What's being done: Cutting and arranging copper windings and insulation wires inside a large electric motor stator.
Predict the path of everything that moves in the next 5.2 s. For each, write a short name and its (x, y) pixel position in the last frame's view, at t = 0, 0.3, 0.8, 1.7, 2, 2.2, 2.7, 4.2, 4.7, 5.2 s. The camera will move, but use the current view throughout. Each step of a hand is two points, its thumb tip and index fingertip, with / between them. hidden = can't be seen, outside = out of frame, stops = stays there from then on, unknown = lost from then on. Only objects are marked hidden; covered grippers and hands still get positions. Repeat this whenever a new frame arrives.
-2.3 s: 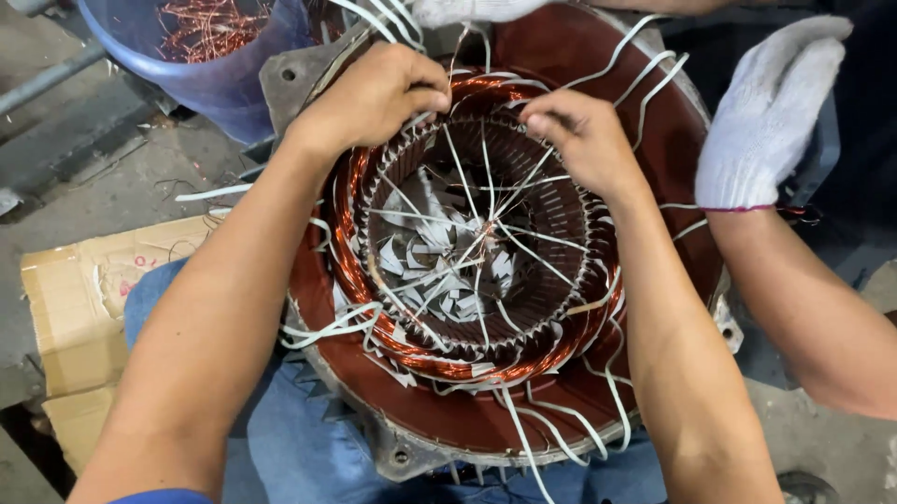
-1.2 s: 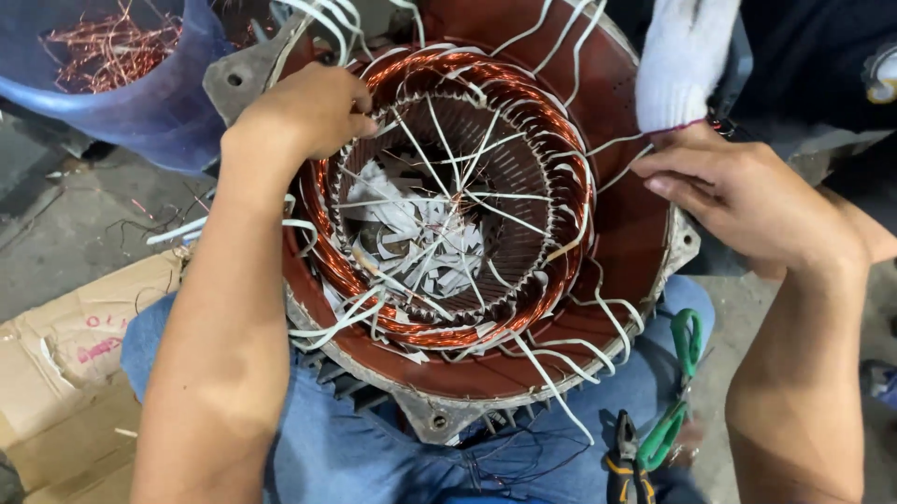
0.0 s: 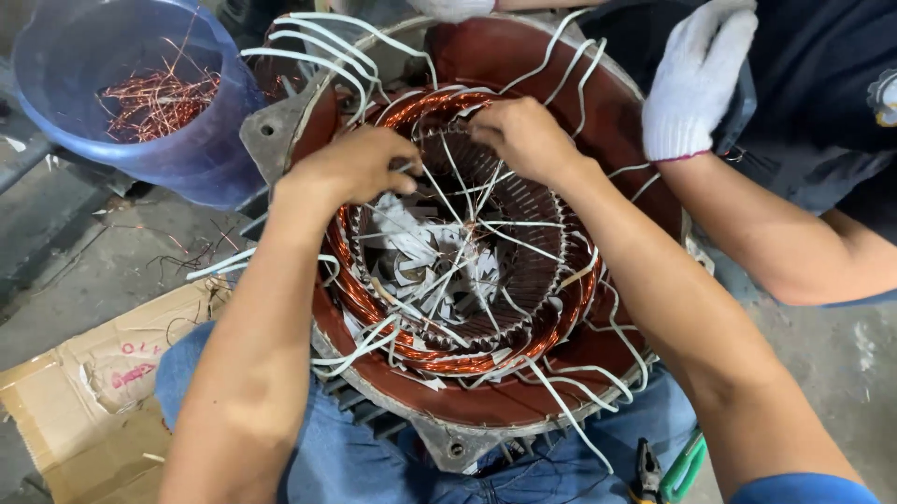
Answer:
copper lead wire with white sleeve: hidden (435, 129) (432, 110) (442, 104) (444, 99) (439, 98) (438, 92) (445, 95) (460, 105) (447, 108)
left hand: (416, 183)/(418, 176) (430, 150)/(417, 152) (424, 135)/(410, 158) (440, 129)/(420, 156) (435, 119)/(428, 142) (430, 121)/(433, 141) (438, 112)/(428, 122) (446, 106)/(441, 122) (452, 110)/(456, 117) (436, 99)/(453, 80)
right hand: (473, 130)/(469, 124) (472, 143)/(465, 100) (434, 103)/(427, 101) (450, 89)/(449, 95) (453, 88)/(462, 83) (466, 80)/(476, 76) (453, 67)/(465, 66) (463, 81)/(471, 79) (466, 62)/(472, 59) (728, 291)/(726, 278)

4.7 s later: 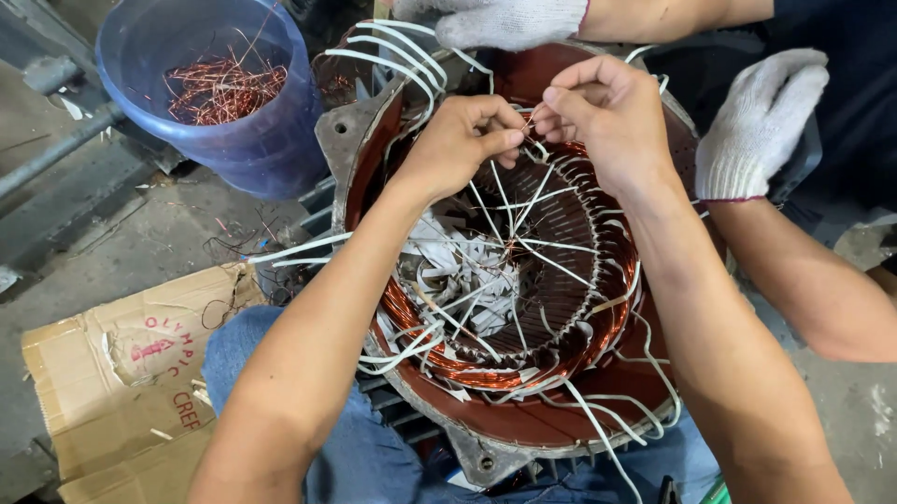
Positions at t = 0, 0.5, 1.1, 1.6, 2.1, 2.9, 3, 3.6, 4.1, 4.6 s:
green-handled scissors: (718, 493) (718, 493) (718, 493) (807, 463) (634, 218) (595, 133) (600, 150) (599, 138) (573, 199) (593, 149)
copper lead wire with white sleeve: (531, 132) (519, 133) (494, 103) (499, 119) (521, 121) (522, 119) (523, 122) (523, 126) (529, 126) (512, 127)
left hand: (523, 135)/(526, 142) (510, 123)/(530, 108) (485, 110)/(509, 76) (495, 117)/(512, 103) (513, 136)/(539, 102) (509, 143)/(536, 109) (516, 141)/(538, 104) (521, 139)/(519, 102) (519, 130)/(536, 118) (509, 134)/(527, 108)
right hand: (544, 91)/(551, 90) (780, 344)/(778, 331) (724, 475)/(758, 431) (776, 450)/(819, 425) (599, 180)/(602, 159) (578, 116)/(573, 123) (581, 117)/(577, 125) (587, 122)/(588, 129) (550, 133)/(555, 129) (581, 119)/(575, 115)

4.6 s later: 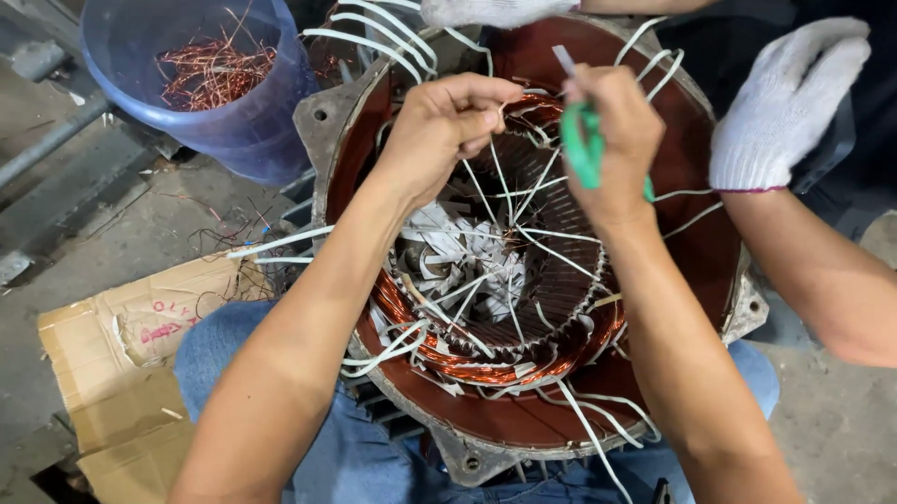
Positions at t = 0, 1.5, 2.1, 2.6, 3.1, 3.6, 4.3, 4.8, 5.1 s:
green-handled scissors: (586, 133) (585, 182) (592, 153) (578, 174) (576, 152) (587, 172) (607, 167) (586, 169) (586, 166)
copper lead wire with white sleeve: (502, 109) (534, 117) (540, 103) (539, 112) (529, 99) (541, 105) (538, 97) stops
left hand: (500, 116)/(518, 87) (523, 141)/(547, 88) (536, 142)/(551, 79) (536, 143)/(553, 88) (535, 128)/(554, 66) (539, 135)/(561, 78) (539, 132)/(556, 76) (536, 129)/(557, 78) (524, 138)/(559, 86)
right hand: (575, 99)/(568, 94) (569, 147)/(560, 139) (584, 120)/(573, 118) (571, 144)/(558, 128) (579, 138)/(567, 118) (577, 127)/(572, 129) (577, 128)/(574, 123) (577, 122)/(562, 116) (580, 142)/(568, 112)

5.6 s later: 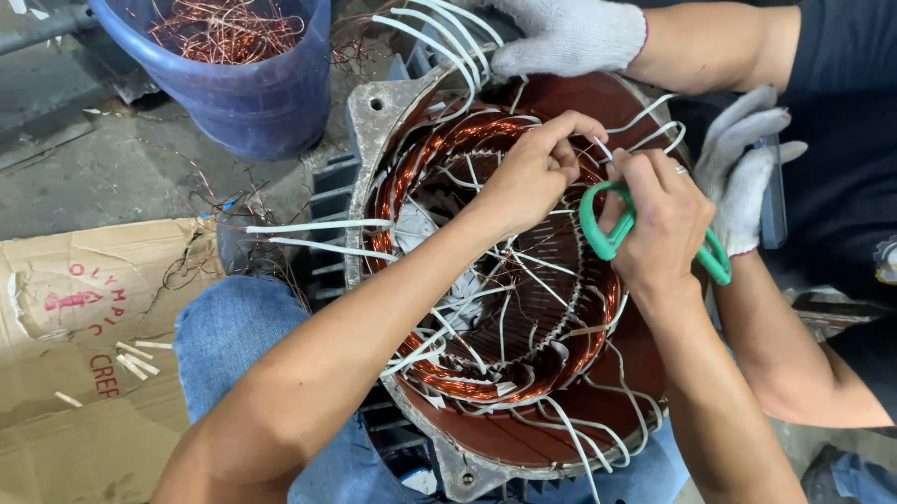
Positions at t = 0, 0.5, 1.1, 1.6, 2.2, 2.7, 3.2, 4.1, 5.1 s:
green-handled scissors: (626, 214) (668, 207) (601, 255) (598, 243) (612, 231) (600, 235) (614, 244) (613, 231) (592, 242)
copper lead wire with white sleeve: (580, 147) (546, 156) (513, 238) (530, 228) (533, 225) hidden hidden hidden hidden
left hand: (571, 170)/(608, 138) (550, 127)/(564, 122) (469, 199)/(487, 196) (541, 250)/(504, 191) (544, 265)/(539, 191) (543, 293)/(545, 209) (536, 287)/(546, 224) (529, 287)/(536, 210) (536, 293)/(534, 230)
right hand: (618, 180)/(612, 184) (627, 164)/(630, 159) (545, 232)/(545, 216) (547, 228)/(543, 217) (550, 236)/(545, 233) (574, 249)/(560, 246) (582, 260)/(567, 270) (554, 234)/(560, 241) (570, 251)/(558, 254)

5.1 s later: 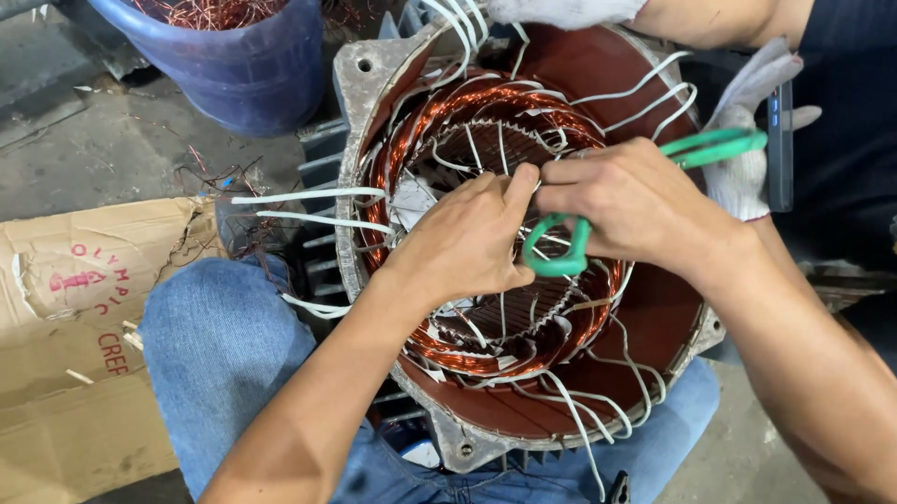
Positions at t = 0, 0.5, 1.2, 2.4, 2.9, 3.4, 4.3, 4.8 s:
green-handled scissors: (596, 210) (675, 184) (575, 190) (642, 203) (632, 209) (686, 250) (758, 479) (676, 453)
copper lead wire with white sleeve: hidden hidden (545, 132) (551, 184) (549, 182) (566, 147) (587, 156) (600, 161)
left hand: (536, 265)/(534, 199) (544, 248)/(540, 185) (551, 133)/(564, 130) (554, 244)/(560, 187) (538, 252)/(565, 177) (569, 226)/(552, 164) (535, 41)/(532, 75) outside/(444, 71)
right hand: (572, 219)/(559, 224) (621, 191)/(604, 187) (569, 143)/(566, 136) (566, 195)/(573, 195) (581, 211)/(585, 218) (603, 250)/(607, 242) (715, 423)/(780, 396) (639, 418)/(708, 369)

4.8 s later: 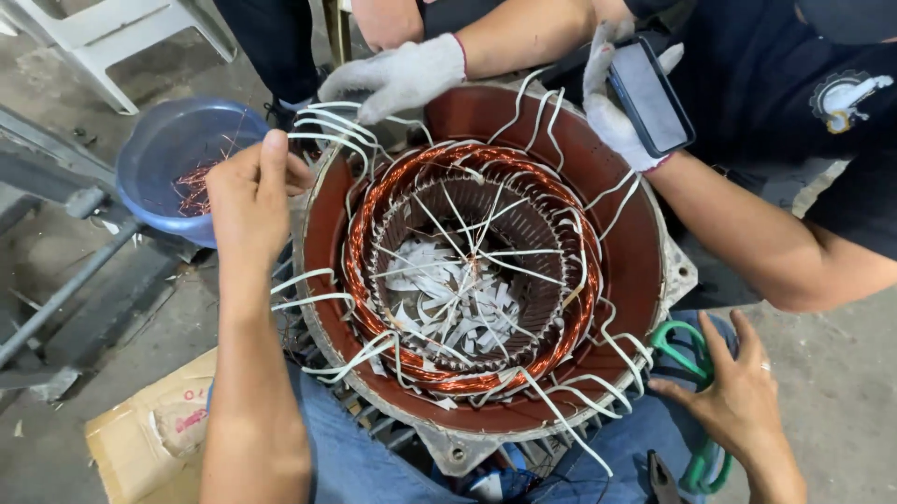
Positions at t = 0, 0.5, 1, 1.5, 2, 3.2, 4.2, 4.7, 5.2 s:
green-handled scissors: (704, 406) (672, 355) stops
copper lead wire with white sleeve: (484, 179) (484, 179) (464, 182) (448, 184) (435, 185) (436, 185) (435, 175) (445, 171) (440, 169)
left hand: (285, 132)/(313, 174) (380, 227)/(376, 191) (395, 264)/(388, 244) (404, 180)/(405, 177) (427, 209)/(432, 199) (410, 196)/(416, 193) (419, 198)/(425, 186) (440, 177)/(441, 169) (445, 177)/(448, 166)
right hand: (656, 382)/(705, 311) (702, 335)/(760, 258) (477, 198)/(470, 168) (468, 188)/(454, 185) (462, 191)/(452, 188) (481, 156)/(473, 161) (471, 175)/(459, 166) (458, 172)/(453, 175) (454, 188)/(446, 184)

